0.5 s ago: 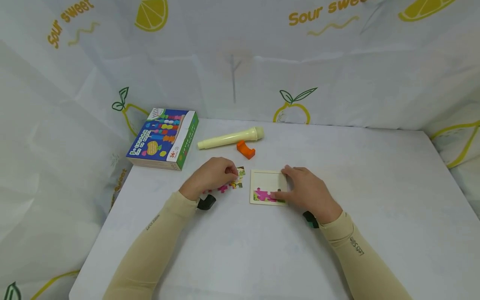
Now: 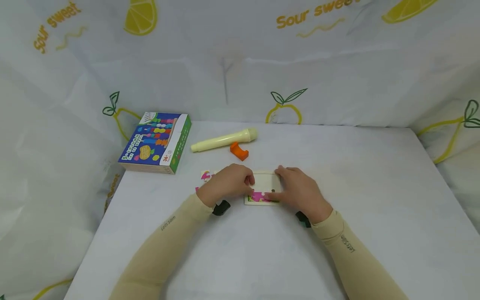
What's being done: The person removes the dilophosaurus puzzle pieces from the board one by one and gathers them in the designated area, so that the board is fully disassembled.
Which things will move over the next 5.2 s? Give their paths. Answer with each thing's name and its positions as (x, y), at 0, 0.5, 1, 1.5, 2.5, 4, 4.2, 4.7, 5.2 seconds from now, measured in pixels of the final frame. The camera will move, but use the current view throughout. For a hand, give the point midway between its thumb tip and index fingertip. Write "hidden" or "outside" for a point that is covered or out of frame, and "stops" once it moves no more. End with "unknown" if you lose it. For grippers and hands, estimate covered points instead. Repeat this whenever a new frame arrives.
pink and green corner puzzle piece: (254, 197) (254, 197) (255, 197) (255, 197) (226, 193) hidden (201, 206) stops
left hand: (257, 190) (259, 197) (259, 197) (259, 192) (233, 188) (265, 195) (269, 197) (272, 199) (273, 199)

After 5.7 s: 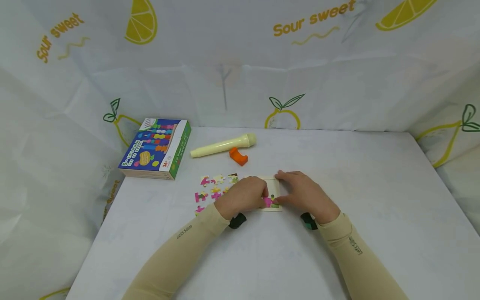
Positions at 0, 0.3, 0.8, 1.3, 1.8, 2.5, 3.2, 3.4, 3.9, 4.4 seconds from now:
mostly pink edge puzzle piece: (268, 203) (267, 202) (261, 200) (216, 205) (212, 207) stops
left hand: (271, 202) (271, 202) (267, 196) (225, 200) (222, 203) (268, 199) (279, 203) (279, 203) (278, 200) (278, 196)

